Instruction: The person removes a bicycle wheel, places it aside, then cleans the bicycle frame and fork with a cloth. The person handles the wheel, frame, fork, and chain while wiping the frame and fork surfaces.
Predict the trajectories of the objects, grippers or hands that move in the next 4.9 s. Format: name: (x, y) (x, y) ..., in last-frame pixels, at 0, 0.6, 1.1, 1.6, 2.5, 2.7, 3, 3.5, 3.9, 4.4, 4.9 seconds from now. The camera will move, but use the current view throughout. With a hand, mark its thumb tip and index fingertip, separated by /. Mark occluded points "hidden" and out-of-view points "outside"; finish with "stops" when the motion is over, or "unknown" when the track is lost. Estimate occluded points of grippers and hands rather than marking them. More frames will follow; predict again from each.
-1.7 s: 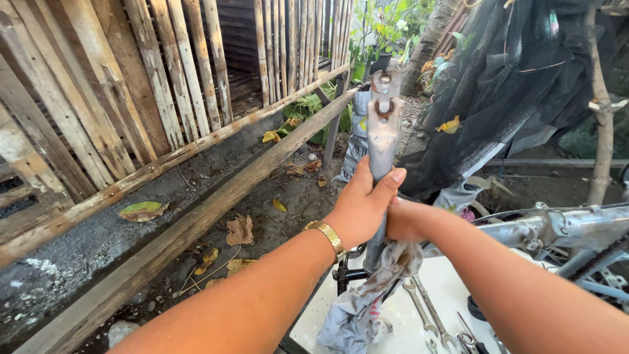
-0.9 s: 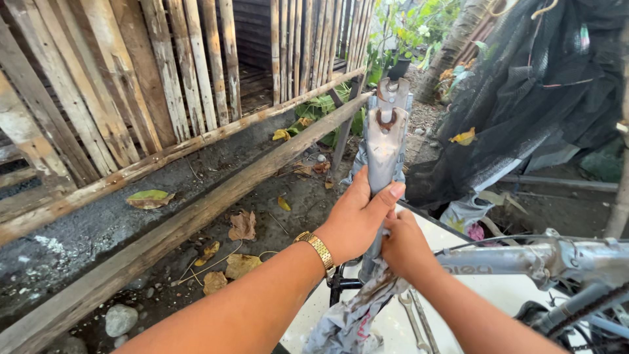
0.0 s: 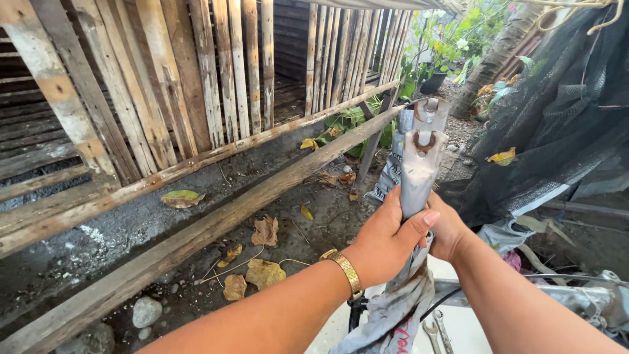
stained grey cloth: (398, 305) (370, 349) outside outside outside outside outside outside outside outside outside
silver bicycle fork: (417, 185) (429, 211) (431, 231) (445, 226) (454, 226) stops
left hand: (433, 215)/(424, 195) (445, 231)/(427, 213) (447, 235)/(435, 229) (449, 230)/(434, 222) (416, 295)/(389, 277) (459, 336)/(442, 335) (510, 265)/(499, 263) (523, 279)/(510, 280) (511, 280)/(506, 280) (516, 271)/(505, 282) (516, 278)/(501, 280)
right hand: (416, 188)/(401, 197) (418, 304)/(422, 281) (558, 322)/(575, 313) (506, 308)/(545, 286) (499, 343)/(504, 319) (528, 343)/(528, 324) (525, 339)/(548, 312) (515, 342)/(541, 294) (517, 330)/(533, 290) (517, 335)/(533, 289) (518, 326)/(529, 295)

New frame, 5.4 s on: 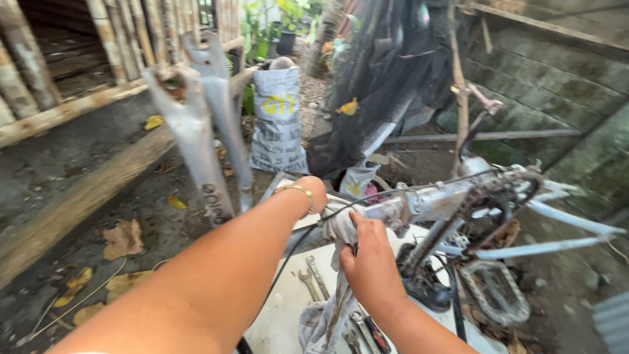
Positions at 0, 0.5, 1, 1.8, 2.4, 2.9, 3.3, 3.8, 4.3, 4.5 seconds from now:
stained grey cloth: (336, 300) (327, 305) (328, 322) (340, 287) (310, 284) (303, 310) (289, 321) (313, 317) (268, 310) (281, 311)
silver bicycle fork: (208, 146) (208, 146) (208, 146) (208, 146) (208, 146) (180, 157) (199, 155) (192, 150) (183, 146) (185, 149)
left hand: (323, 203)/(316, 204) (312, 204)/(301, 205) (331, 206)/(317, 217) (326, 179)/(319, 180) (237, 229)/(199, 197) (248, 185)/(243, 182) (252, 190)/(228, 158) (254, 189)/(248, 181) (250, 181)/(244, 177) (252, 181)/(246, 177)
right hand: (348, 248)/(353, 212) (338, 246)/(335, 219) (350, 289)/(342, 277) (361, 242)/(374, 198) (307, 257)/(309, 213) (310, 232)/(307, 221) (273, 249)/(269, 229) (274, 275)/(270, 233) (274, 315)/(277, 287) (293, 263)/(308, 247)

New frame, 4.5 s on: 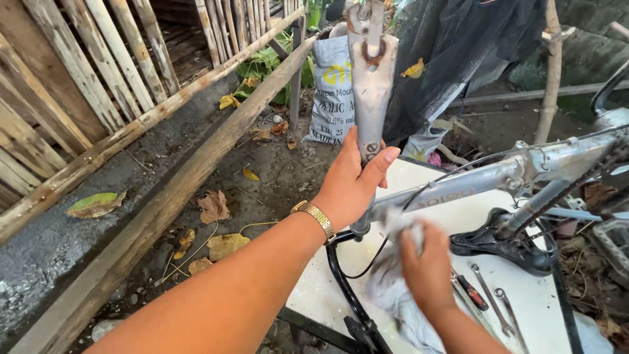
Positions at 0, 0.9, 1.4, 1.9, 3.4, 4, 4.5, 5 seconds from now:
stained grey cloth: (393, 275) (399, 267) (403, 253) (378, 265) (430, 253) (498, 211) (481, 227) (477, 226)
silver bicycle fork: (371, 118) (373, 117) (373, 119) (374, 124) (388, 125) (391, 118) (406, 117) (390, 122)
left hand: (396, 151)/(380, 148) (393, 150)/(377, 147) (396, 154)/(381, 151) (398, 156)/(382, 154) (396, 160)/(383, 156) (377, 146)/(364, 149) (387, 141)/(371, 146) (375, 142)/(360, 148)
right hand: (405, 232)/(418, 218) (431, 226)/(425, 214) (444, 194)/(456, 186) (382, 228)/(396, 223) (480, 184)/(465, 164) (569, 142)/(542, 115) (506, 163)/(477, 154) (496, 155)/(478, 130)

